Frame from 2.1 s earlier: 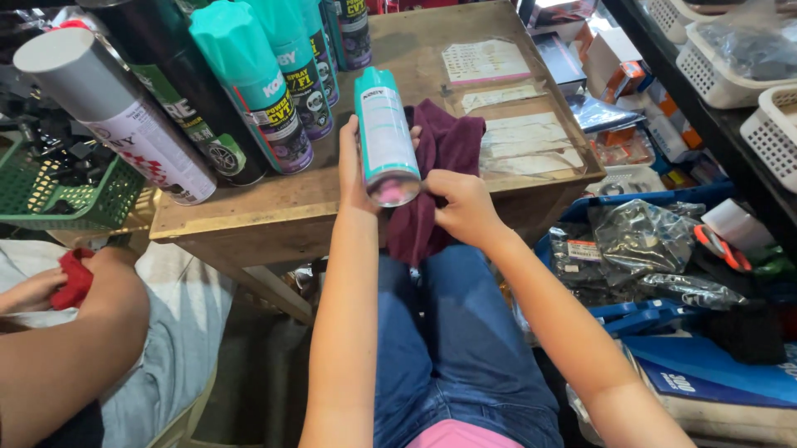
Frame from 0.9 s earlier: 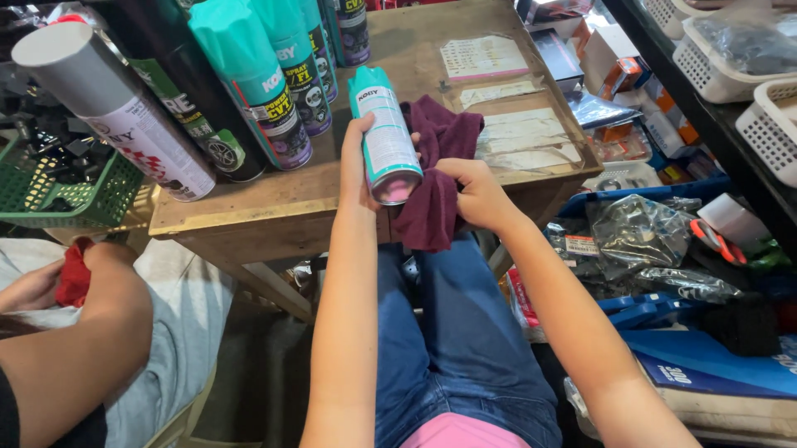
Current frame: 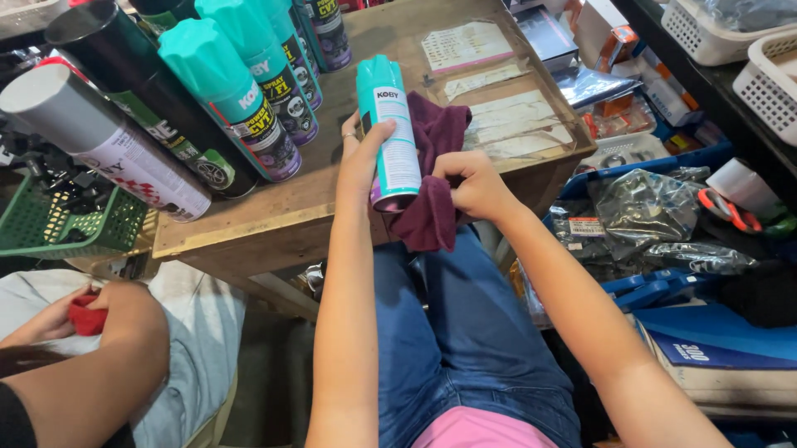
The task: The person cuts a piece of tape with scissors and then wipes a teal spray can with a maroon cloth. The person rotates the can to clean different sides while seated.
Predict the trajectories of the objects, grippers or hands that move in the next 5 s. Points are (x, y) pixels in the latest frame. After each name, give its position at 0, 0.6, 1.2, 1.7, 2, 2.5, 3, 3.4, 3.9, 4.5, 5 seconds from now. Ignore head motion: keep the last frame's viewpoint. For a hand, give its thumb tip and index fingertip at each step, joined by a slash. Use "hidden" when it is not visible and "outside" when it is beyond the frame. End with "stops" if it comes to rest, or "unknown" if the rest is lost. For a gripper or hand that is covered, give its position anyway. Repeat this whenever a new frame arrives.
teal spray can: (387, 133) (400, 130) (409, 126) (386, 133) (383, 136) (380, 137) (379, 136) (373, 137) (376, 134) (390, 140) (375, 132)
maroon cloth: (432, 164) (439, 180) (441, 188) (433, 166) (431, 165) (431, 163) (430, 158) (428, 157) (431, 151) (434, 118) (440, 157)
left hand: (405, 117)/(373, 105) (426, 122)/(373, 90) (434, 132)/(378, 90) (404, 116)/(357, 98) (395, 114)/(363, 108) (377, 117)/(365, 117) (369, 119)/(372, 126) (359, 116)/(375, 125) (361, 117)/(380, 126) (361, 126)/(359, 105) (356, 124)/(352, 112)
right hand: (423, 189)/(440, 196) (426, 198)/(450, 200) (425, 200)/(452, 203) (424, 196)/(443, 198) (425, 192)/(446, 195) (418, 192)/(440, 195) (419, 189)/(438, 193) (417, 192)/(433, 194) (428, 188)/(425, 183) (389, 88)/(396, 47) (405, 178)/(400, 133)

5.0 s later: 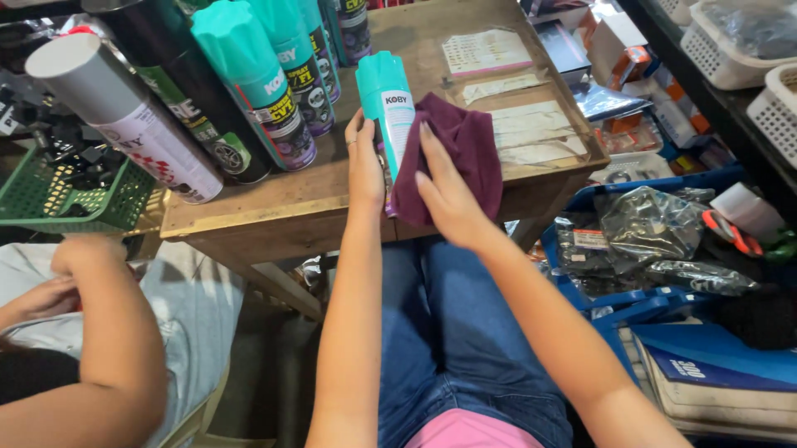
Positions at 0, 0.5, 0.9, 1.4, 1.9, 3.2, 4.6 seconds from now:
teal spray can: (390, 127) (388, 125) (390, 129) (394, 121) (402, 116) (395, 114) (383, 107)
maroon cloth: (456, 157) (454, 159) (474, 137) (501, 118) (491, 123) (489, 120) (484, 130)
left hand: (373, 118)/(368, 106) (367, 114)/(366, 112) (374, 110)/(370, 110) (381, 120)/(384, 106) (387, 126)/(385, 93) (361, 110)/(387, 95) (378, 108)/(380, 101)
right hand: (420, 175)/(418, 129) (428, 197)/(421, 151) (436, 163)/(431, 137) (441, 135)/(455, 110) (452, 153)/(430, 130) (437, 188)/(432, 158) (469, 147)/(471, 128)

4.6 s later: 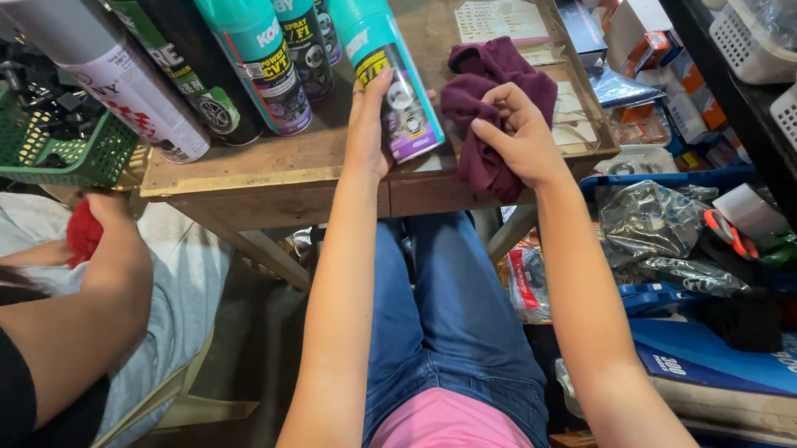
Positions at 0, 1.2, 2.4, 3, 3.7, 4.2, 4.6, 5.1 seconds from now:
teal spray can: (391, 77) (394, 71) (395, 67) (416, 69) (426, 62) (417, 57) (418, 49) (408, 53)
left hand: (385, 77)/(388, 70) (409, 86)/(371, 54) (403, 76)/(391, 61) (398, 79)/(393, 55) (422, 88)/(398, 57) (410, 83)/(401, 63) (424, 96)/(397, 61) (409, 84)/(388, 61)
right hand: (478, 129)/(482, 108) (471, 151)/(461, 127) (460, 146)/(452, 135) (459, 155)/(446, 148) (463, 148)/(456, 141) (451, 161)/(438, 145) (440, 172)/(427, 154) (433, 171)/(428, 137)

